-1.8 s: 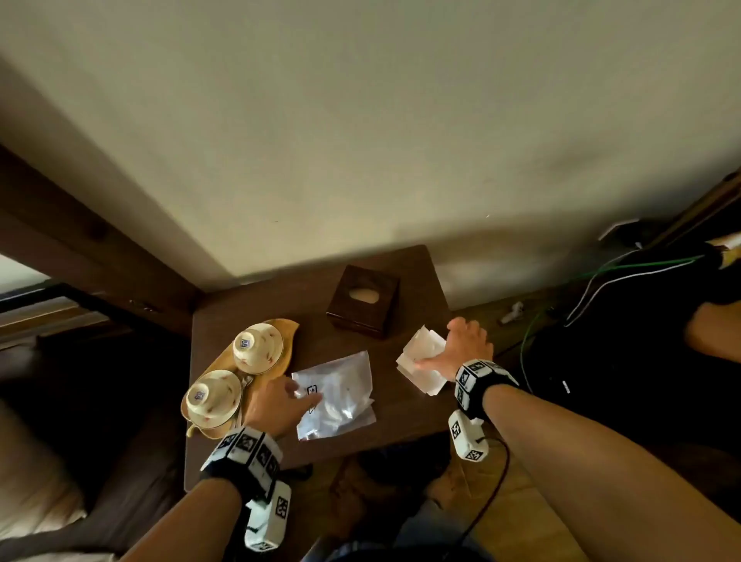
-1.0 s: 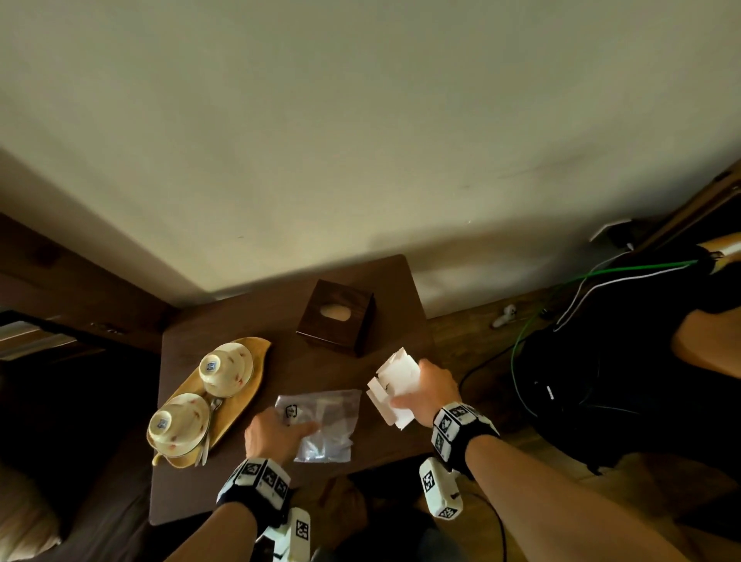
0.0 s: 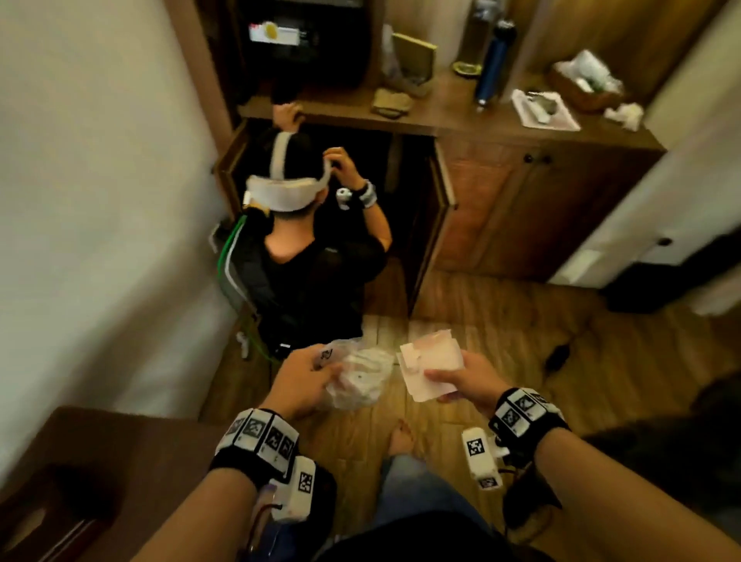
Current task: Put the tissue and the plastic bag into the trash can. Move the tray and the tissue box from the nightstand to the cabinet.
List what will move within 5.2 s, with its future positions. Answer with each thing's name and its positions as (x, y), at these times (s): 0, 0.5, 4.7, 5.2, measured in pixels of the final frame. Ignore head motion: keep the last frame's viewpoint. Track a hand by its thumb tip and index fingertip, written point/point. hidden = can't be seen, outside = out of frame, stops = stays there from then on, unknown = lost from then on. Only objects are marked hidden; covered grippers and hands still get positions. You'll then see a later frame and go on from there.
clear plastic bag: (355, 373) (501, 297) hidden hidden
white folded tissue: (431, 365) (564, 350) hidden hidden
left hand: (343, 365)/(346, 356) (492, 294)/(490, 292) (607, 204)/(605, 208) (544, 230)/(539, 239)
right hand: (427, 374)/(430, 359) (554, 354)/(558, 348) unknown

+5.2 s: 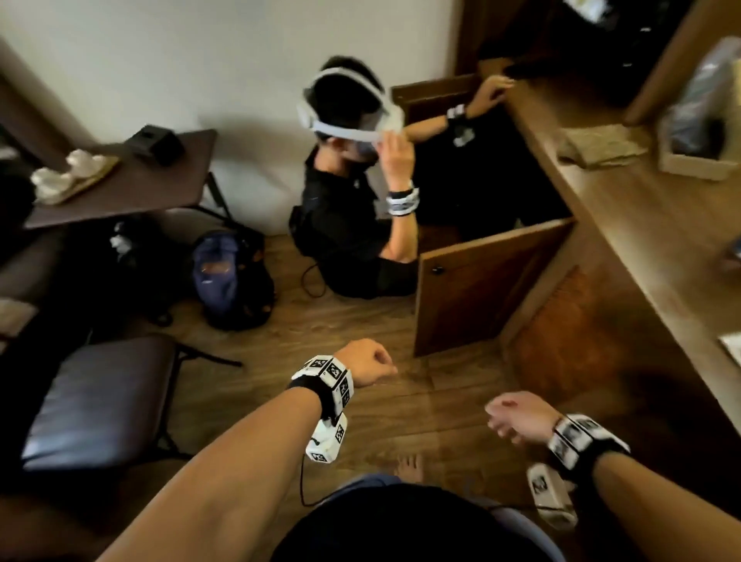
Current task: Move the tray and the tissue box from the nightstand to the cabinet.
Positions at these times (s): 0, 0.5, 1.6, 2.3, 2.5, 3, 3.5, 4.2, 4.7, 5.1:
leaf-shaped wooden tray with teacups: (72, 180) (72, 180) (72, 180) (72, 180) (72, 180) (72, 180) (75, 177) (63, 168) (57, 166) (54, 159)
dark wooden tissue box: (154, 145) (154, 145) (154, 145) (153, 143) (151, 141) (155, 135) (169, 132) (166, 136) (155, 133) (156, 137)
left hand: (399, 369)/(393, 372) (258, 316)/(256, 322) (86, 139)/(91, 143) (135, 132)/(147, 144) (134, 130)/(142, 140) (125, 144)/(137, 152) (84, 191)/(90, 201) (78, 178)/(84, 191) (70, 181)/(62, 186) (63, 180)/(48, 173)
right hand: (490, 410)/(490, 416) (311, 294)/(321, 301) (157, 145)/(173, 152) (153, 128)/(173, 140) (151, 126)/(169, 136) (150, 122)/(161, 136) (168, 118)/(175, 125) (158, 121)/(174, 134) (143, 115)/(165, 132) (152, 124)/(159, 131)

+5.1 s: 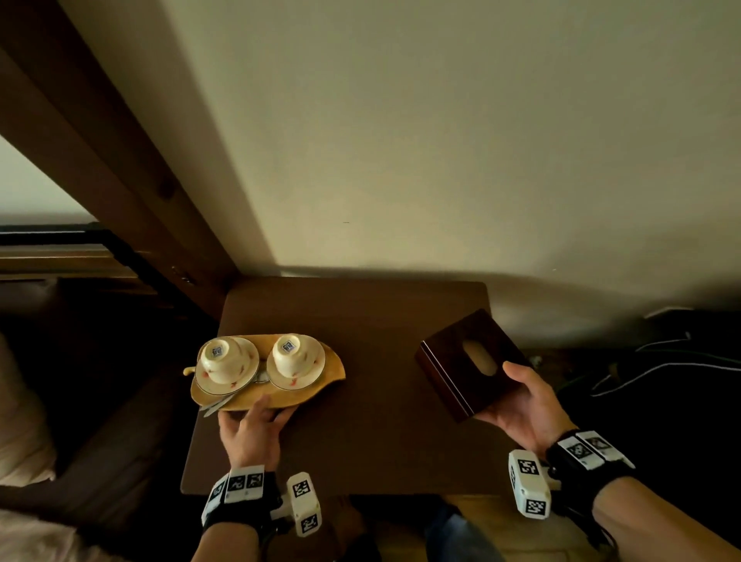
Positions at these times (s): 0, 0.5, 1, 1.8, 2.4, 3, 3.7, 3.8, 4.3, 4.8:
leaf-shaped wooden tray with teacups: (265, 372) (333, 369) (545, 471) outside outside outside outside outside outside outside
dark wooden tissue box: (474, 363) (548, 417) outside outside hidden hidden outside outside outside outside
left hand: (267, 403)/(242, 389) (313, 394)/(310, 362) (527, 498)/(525, 425) outside outside outside outside outside outside outside
right hand: (503, 366)/(480, 352) (595, 435)/(565, 411) outside outside unknown

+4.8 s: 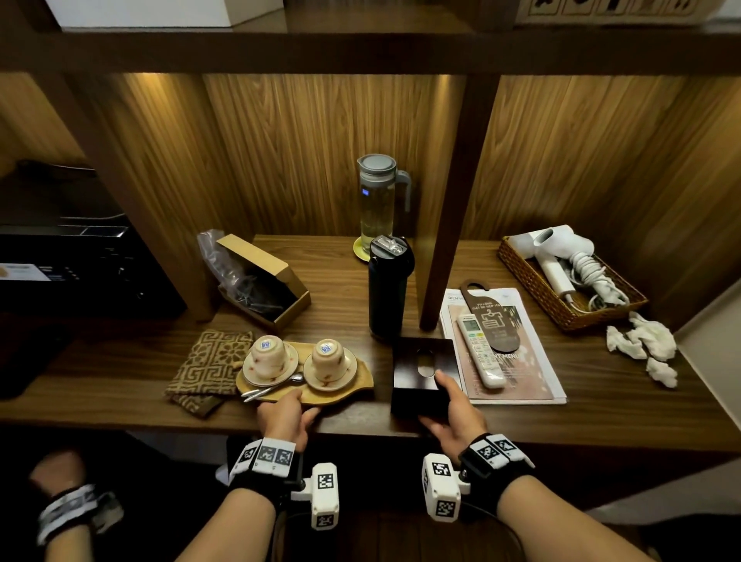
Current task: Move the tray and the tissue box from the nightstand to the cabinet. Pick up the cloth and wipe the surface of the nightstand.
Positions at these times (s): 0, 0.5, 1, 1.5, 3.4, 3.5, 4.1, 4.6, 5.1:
leaf-shaped wooden tray with teacups: (303, 373) (304, 374) (304, 375) (304, 375) hidden (291, 365) (274, 379) hidden hidden
dark wooden tissue box: (424, 375) (428, 376) (416, 373) (400, 359) (400, 359) (400, 359) (400, 359) hidden hidden
brown patterned cloth: (210, 370) (210, 370) (210, 370) (220, 359) (191, 353) (181, 352) (259, 305) (352, 372) outside
left hand: (302, 392)/(285, 390) (301, 392)/(286, 388) (236, 390)/(238, 392) (220, 350)/(192, 370) (179, 341)/(178, 334) (168, 339)/(166, 331) (222, 275)/(244, 268) (299, 341)/(297, 327) unknown
right hand: (430, 375)/(433, 382) (432, 370)/(437, 379) (431, 384)/(437, 387) (434, 415)/(458, 434) unknown

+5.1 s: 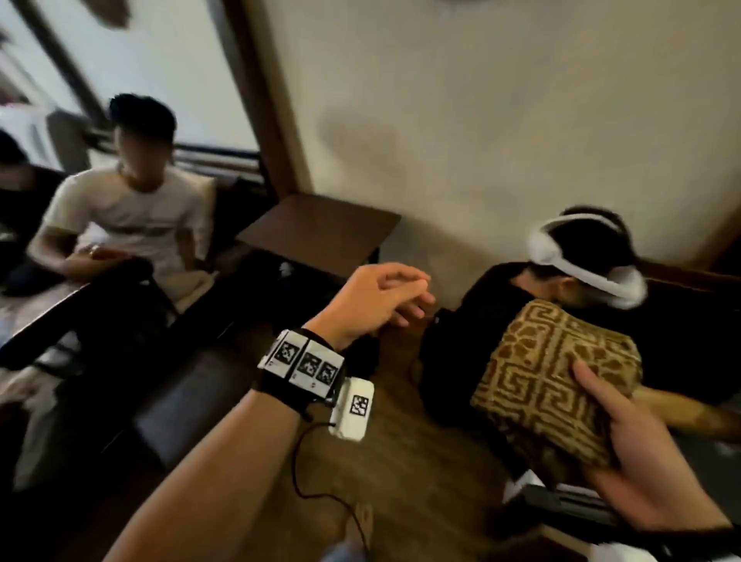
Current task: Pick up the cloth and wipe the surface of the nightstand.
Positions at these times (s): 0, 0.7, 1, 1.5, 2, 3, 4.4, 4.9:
brown patterned cloth: (558, 382) (349, 268) (370, 235) (362, 223) (368, 218) (337, 209) (268, 226) (264, 226)
left hand: (418, 283)/(423, 283) (273, 244)/(275, 240) (277, 218)/(273, 219) (271, 235)/(260, 224) (259, 215)/(253, 228) (261, 233)/(256, 220) (245, 218)/(245, 214) (244, 228)/(244, 226)
right hand: (577, 356)/(553, 348) (353, 261)/(347, 266) (370, 227)/(368, 234) (352, 228)/(363, 221) (359, 213)/(383, 210) (325, 206)/(348, 205) (255, 233)/(266, 220) (246, 231)/(263, 223)

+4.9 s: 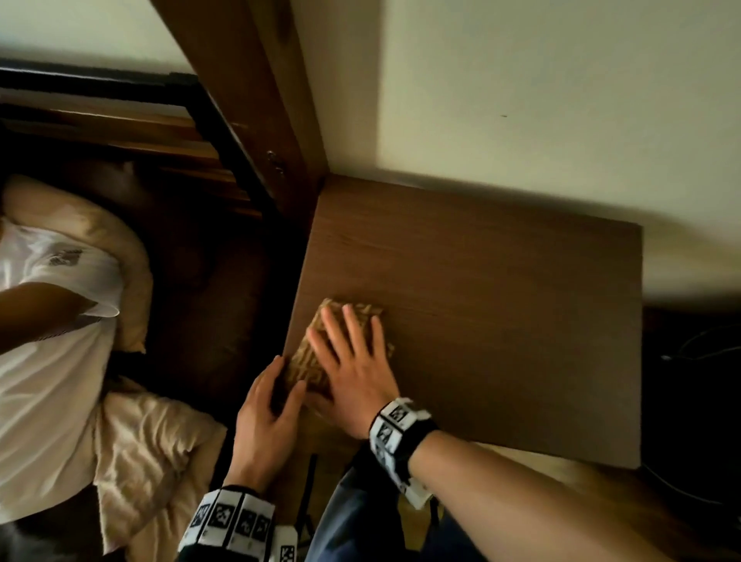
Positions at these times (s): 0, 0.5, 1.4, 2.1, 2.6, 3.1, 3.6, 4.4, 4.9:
brown patterned cloth: (338, 344) (584, 422) (538, 229) (305, 345) (313, 351) (546, 380) (513, 321) (423, 250) (465, 377)
left hand: (301, 384)/(282, 356) (323, 392)/(286, 362) (318, 381)/(291, 354) (249, 364)/(245, 358) (287, 367)/(277, 350) (345, 390)/(308, 351) (340, 391)/(308, 350) (340, 387)/(308, 347) (340, 395)/(310, 354)
right hand: (309, 387)/(322, 326) (551, 456)/(569, 397) (517, 247)/(536, 213) (284, 392)/(275, 343) (293, 410)/(283, 358) (521, 395)/(533, 349) (477, 352)/(503, 299) (397, 280)/(408, 235) (453, 420)/(432, 367)

